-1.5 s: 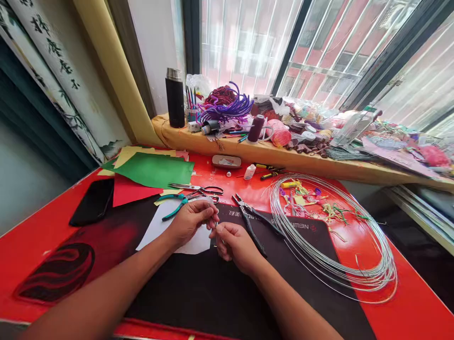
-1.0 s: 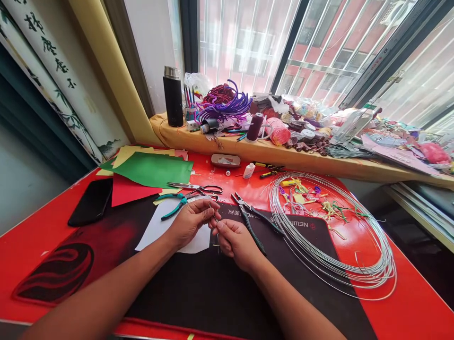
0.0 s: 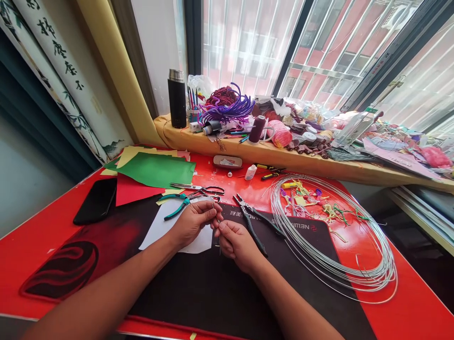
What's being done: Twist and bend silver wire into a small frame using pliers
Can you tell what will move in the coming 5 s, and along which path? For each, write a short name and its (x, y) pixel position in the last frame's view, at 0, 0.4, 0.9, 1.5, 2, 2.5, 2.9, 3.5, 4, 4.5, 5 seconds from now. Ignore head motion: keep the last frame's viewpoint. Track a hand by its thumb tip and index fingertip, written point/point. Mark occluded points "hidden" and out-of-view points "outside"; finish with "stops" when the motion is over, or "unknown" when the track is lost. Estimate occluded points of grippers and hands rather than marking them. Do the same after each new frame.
short bent silver wire piece: (216, 221) (217, 221) (217, 217) (216, 225) (222, 235) (224, 228) (222, 233) (220, 235) (223, 232) (222, 233) (220, 240)
left hand: (220, 210)/(221, 209) (221, 210)/(220, 211) (221, 212)/(223, 210) (226, 221)/(217, 215) (231, 236)/(228, 231) (230, 229)/(229, 233) (227, 228)/(230, 234) (220, 236)/(225, 237) (217, 238)/(223, 238) (222, 243)/(224, 237) (224, 238)/(223, 237)
right hand: (219, 222)/(217, 235) (219, 222)/(216, 235) (217, 222)/(214, 235) (234, 210)/(226, 220) (233, 211)/(229, 222) (232, 212)/(229, 223) (231, 213)/(229, 224) (227, 218)/(227, 229) stops

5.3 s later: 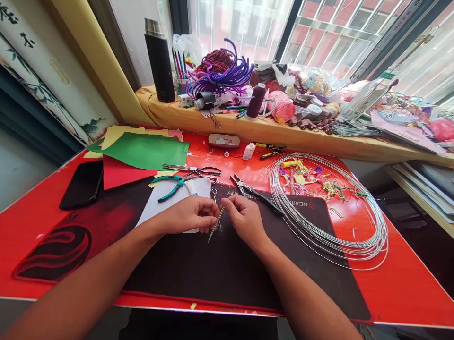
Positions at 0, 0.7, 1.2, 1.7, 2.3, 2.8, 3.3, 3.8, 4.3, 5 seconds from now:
short bent silver wire piece: (217, 221) (221, 208) (221, 209) (222, 209) (222, 210) (223, 208) (224, 209) (223, 205) stops
left hand: (219, 224)/(218, 220) (216, 214)/(222, 211) (213, 215)/(224, 207) (215, 215)/(223, 208) (214, 216)/(224, 208) (214, 217)/(223, 212) (218, 213)/(228, 209) (224, 211)/(224, 219) (224, 209)/(225, 216) (224, 207)/(225, 213)
right hand: (223, 199)/(224, 211) (227, 194)/(228, 206) (227, 196)/(227, 208) (227, 197)/(228, 209) (226, 196)/(230, 211) (226, 198)/(229, 213) (229, 193)/(230, 209) (227, 193)/(227, 210) (229, 191)/(227, 207) (231, 190)/(227, 207)

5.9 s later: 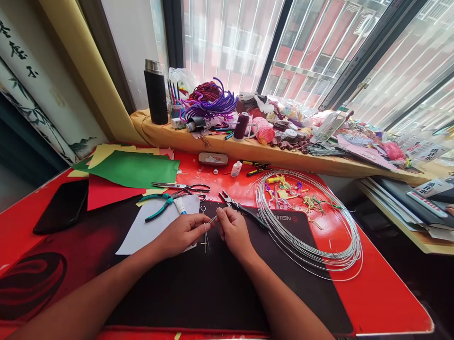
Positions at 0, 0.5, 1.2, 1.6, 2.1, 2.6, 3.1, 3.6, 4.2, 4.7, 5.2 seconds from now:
short bent silver wire piece: (212, 221) (212, 222) (204, 232) (206, 232) (194, 217) (194, 216) (191, 199) (199, 212) (211, 207) (210, 204) (212, 215)
left hand: (213, 224)/(215, 231) (214, 226)/(214, 233) (210, 227)/(220, 232) (214, 232)/(216, 237) (202, 205)/(204, 208) (203, 205)/(204, 210) (202, 206)/(202, 212) (205, 208)/(205, 211) (199, 207)/(195, 211) (198, 203)/(193, 209) (208, 225)/(202, 228)
right hand: (217, 207)/(217, 222) (217, 209)/(216, 224) (217, 208)/(218, 223) (217, 207)/(217, 224) (216, 213)/(218, 226) (215, 204)/(217, 217) (208, 210)/(211, 224) (203, 216)/(203, 226) (224, 201)/(219, 216) (221, 201)/(217, 210) (222, 201)/(220, 211)

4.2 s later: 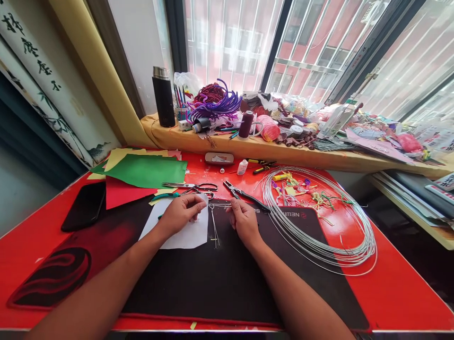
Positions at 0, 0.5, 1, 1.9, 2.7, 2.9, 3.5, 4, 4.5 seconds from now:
short bent silver wire piece: (220, 204) (218, 201) (221, 211) (224, 211) (218, 216) (218, 215) (217, 205) (214, 211) hidden
left hand: (208, 204)/(204, 208) (207, 200)/(202, 206) (218, 221)/(211, 224) (223, 218)/(219, 225) (222, 224)/(215, 231) (222, 222)/(217, 229) (215, 210)/(215, 209) (216, 219)/(216, 220) (178, 194)/(179, 195)
right hand: (232, 197)/(228, 212) (229, 198)/(226, 206) (230, 197)/(228, 208) (233, 195)/(229, 204) (222, 202)/(217, 212) (223, 202)/(219, 211) (228, 199)/(222, 206) (219, 206)/(215, 213) (196, 207)/(194, 216)

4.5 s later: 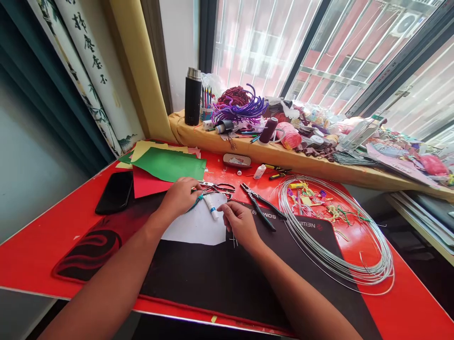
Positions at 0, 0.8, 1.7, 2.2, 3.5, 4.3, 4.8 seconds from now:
short bent silver wire piece: hidden hidden (204, 175) (208, 177) (213, 177) (218, 179) (219, 178)
teal-handled pliers: (199, 196) hidden (206, 187) (210, 189) (218, 201) (222, 207) (227, 208)
left hand: (201, 191)/(201, 192) (203, 199)/(206, 200) (204, 180)/(202, 180) (210, 184)/(207, 183) (219, 188)/(215, 188) (225, 190)/(220, 191) (222, 187)/(219, 187)
right hand: (222, 206)/(218, 214) (223, 209)/(218, 217) (225, 211)/(219, 218) (227, 208)/(222, 211) (222, 206)/(219, 213) (224, 212)/(213, 217) (232, 208)/(217, 216)

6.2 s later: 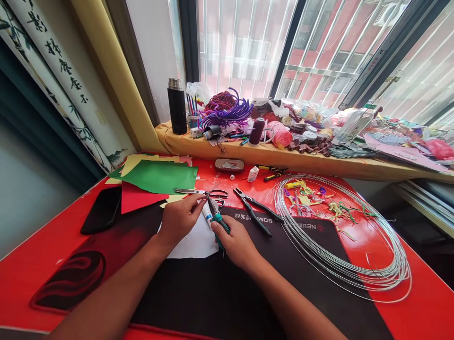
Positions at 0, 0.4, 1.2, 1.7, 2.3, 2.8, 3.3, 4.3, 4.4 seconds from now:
left hand: (205, 203)/(207, 197) (205, 201)/(206, 198) (204, 198)/(206, 203) (200, 199)/(207, 205) (201, 200)/(208, 205) (197, 187)/(204, 202) (196, 187)/(202, 204) (204, 201)/(206, 206) (204, 201)/(206, 206)
right hand: (211, 222)/(213, 231) (213, 224)/(216, 228) (219, 221)/(221, 216) (216, 224)/(218, 215) (215, 225)/(217, 218) stops

